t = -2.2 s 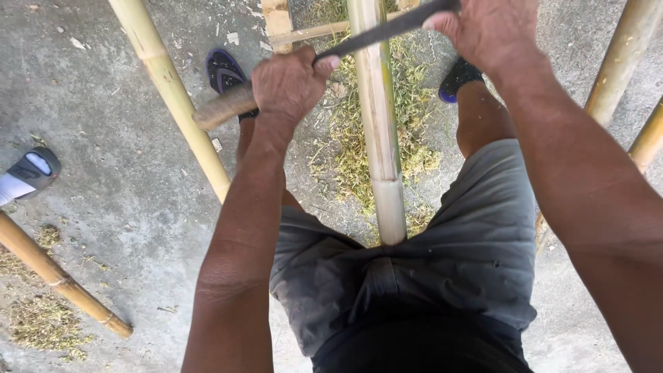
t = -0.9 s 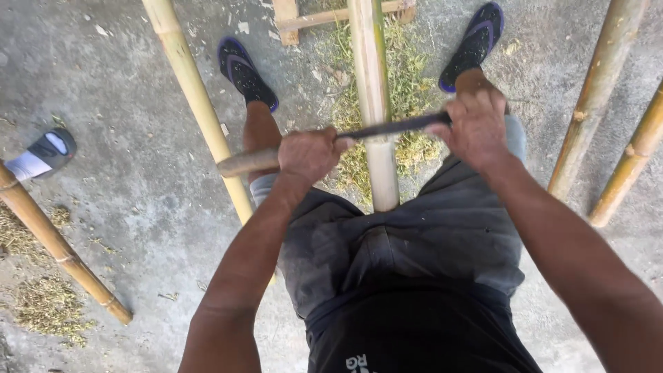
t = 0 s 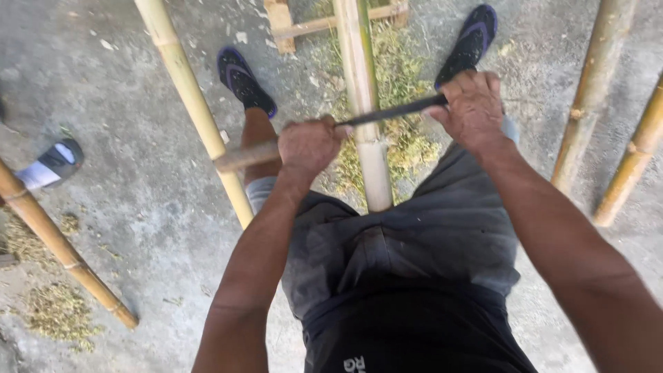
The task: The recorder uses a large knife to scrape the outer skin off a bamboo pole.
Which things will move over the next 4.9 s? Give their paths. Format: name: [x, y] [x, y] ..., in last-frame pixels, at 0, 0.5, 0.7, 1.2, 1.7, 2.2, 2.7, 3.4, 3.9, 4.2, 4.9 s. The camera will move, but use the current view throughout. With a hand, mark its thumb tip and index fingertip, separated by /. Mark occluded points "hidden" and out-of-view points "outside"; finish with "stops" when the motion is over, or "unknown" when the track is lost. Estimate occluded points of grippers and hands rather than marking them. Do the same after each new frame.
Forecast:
large knife with wooden handle: [354, 121] [360, 116] [360, 117] [350, 131] [349, 132] [345, 119] [350, 134] [365, 122] [365, 122] [372, 133] [381, 120]
left hand: [354, 128]/[331, 135] [352, 123]/[332, 130] [353, 131]/[338, 131] [340, 134]/[323, 136] [337, 134]/[316, 140] [333, 138]/[314, 145] [336, 138]/[315, 143] [346, 135]/[328, 141] [345, 133]/[330, 141] [350, 143]/[335, 148] [361, 126]/[346, 130]
right hand: [426, 118]/[444, 97] [432, 113]/[446, 102] [436, 122]/[449, 109] [424, 118]/[440, 92] [423, 122]/[435, 101] [416, 124]/[428, 103] [416, 125]/[429, 106] [509, 89]/[529, 75] [519, 93]/[535, 82] [519, 93]/[535, 80] [526, 90]/[540, 78]

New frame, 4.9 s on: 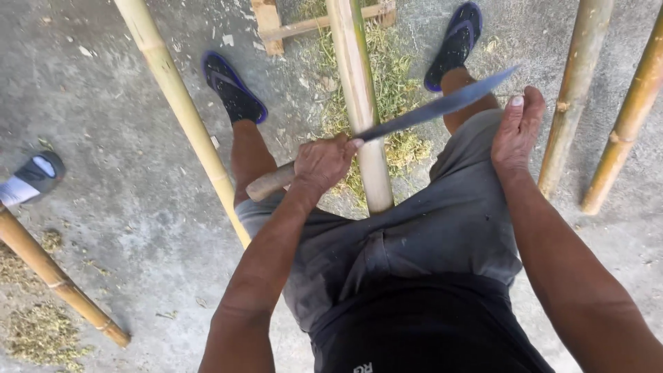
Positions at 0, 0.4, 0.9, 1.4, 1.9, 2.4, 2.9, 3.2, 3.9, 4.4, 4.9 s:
large knife with wooden handle: [378, 131] [372, 120] [362, 114] [365, 133] [370, 148] [368, 127] [371, 135] [367, 136] [355, 121] [359, 129] [357, 131]
left hand: [359, 137]/[344, 141] [357, 135]/[344, 142] [342, 128]/[328, 143] [345, 145]/[331, 154] [344, 150]/[337, 158] [350, 137]/[334, 150] [353, 142]/[336, 156] [353, 143]/[332, 153] [347, 132]/[327, 140] [351, 137]/[330, 146] [347, 140]/[327, 149]
right hand: [518, 99]/[530, 87] [511, 101]/[529, 88] [437, 84]/[459, 63] [428, 126]/[445, 103] [435, 133]/[440, 110] [435, 121]/[445, 104] [436, 124]/[451, 110] [427, 124]/[439, 110] [408, 115]/[425, 96] [412, 125]/[427, 109] [415, 129]/[429, 115]

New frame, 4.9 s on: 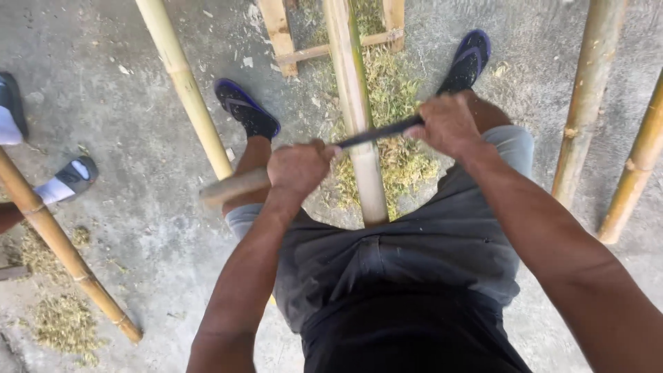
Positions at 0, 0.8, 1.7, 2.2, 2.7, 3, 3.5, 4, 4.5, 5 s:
large knife with wooden handle: [352, 141] [342, 157] [325, 9] outside outside [326, 15] [342, 110] [330, 65] outside [325, 56]
left hand: [340, 149]/[323, 157] [333, 159]/[319, 165] [310, 19]/[301, 44] outside outside/[300, 20] [319, 26]/[309, 50] [325, 121]/[317, 140] [314, 70]/[308, 95] outside [304, 58]/[301, 84]
right hand: [409, 140]/[422, 128] [412, 158]/[436, 139] outside unknown

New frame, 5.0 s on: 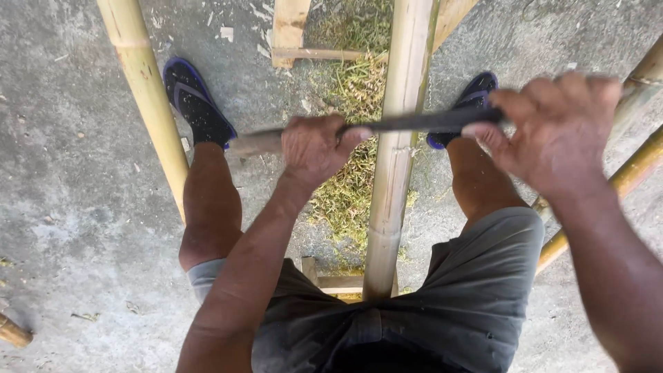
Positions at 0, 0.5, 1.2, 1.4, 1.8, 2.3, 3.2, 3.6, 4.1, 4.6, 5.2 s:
large knife with wooden handle: [388, 124] [396, 58] [397, 45] [404, 97] [406, 114] [402, 97] [391, 158] [388, 150] [390, 190] [385, 225] [385, 192]
left hand: [367, 127]/[339, 137] [373, 72]/[347, 86] [379, 59]/[352, 71] [381, 112]/[351, 118] [386, 118]/[356, 124] [378, 109]/[350, 120] [365, 163]/[342, 170] [364, 156]/[343, 162] [366, 198]/[342, 199] [365, 222]/[340, 222] [369, 207]/[342, 203]
right hand: [478, 129]/[511, 96] [501, 53]/[542, 30] [506, 55]/[546, 29] [495, 104]/[532, 73] [486, 116]/[510, 85] [488, 104]/[524, 73] [460, 162]/[487, 133] [462, 154]/[488, 125] [457, 196]/[483, 173] [449, 231]/[474, 211] [451, 216]/[475, 202]

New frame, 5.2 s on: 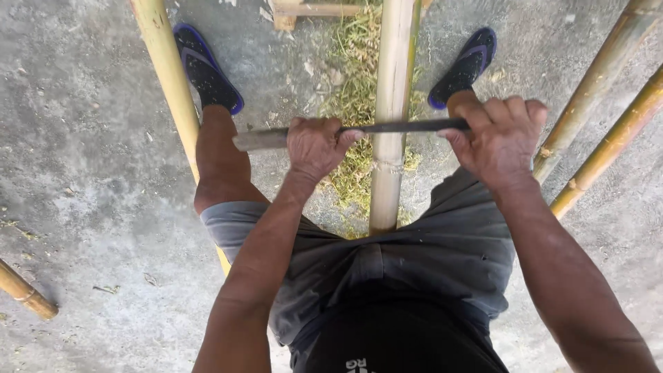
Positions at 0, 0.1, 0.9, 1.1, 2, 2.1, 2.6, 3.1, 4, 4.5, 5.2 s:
large knife with wooden handle: [376, 128] [377, 152] [377, 155] [378, 157] [398, 159] [402, 162] [313, 188] [304, 198] [263, 168] [267, 167] [281, 218]
partly scraped bamboo pole: [393, 109] [393, 109] [393, 109] [393, 109] [393, 109] [393, 109] [393, 109] [398, 96] [382, 90] [388, 91] [390, 103]
left hand: [361, 142]/[337, 148] [361, 150]/[335, 157] [363, 163]/[336, 166] [361, 154]/[335, 163] [391, 167]/[364, 171] [395, 167]/[367, 171] [307, 237]/[297, 245] [304, 240]/[301, 248] [272, 218]/[271, 238] [273, 200]/[276, 225] [288, 240]/[288, 256]
right hand: [439, 143]/[461, 128] [438, 153]/[460, 140] [439, 168]/[461, 148] [443, 161]/[462, 141] [462, 181]/[478, 167] [467, 181]/[483, 162] [385, 167]/[422, 134] [368, 178]/[390, 157] [356, 181]/[371, 162] [363, 176]/[374, 156] [405, 188]/[415, 166]

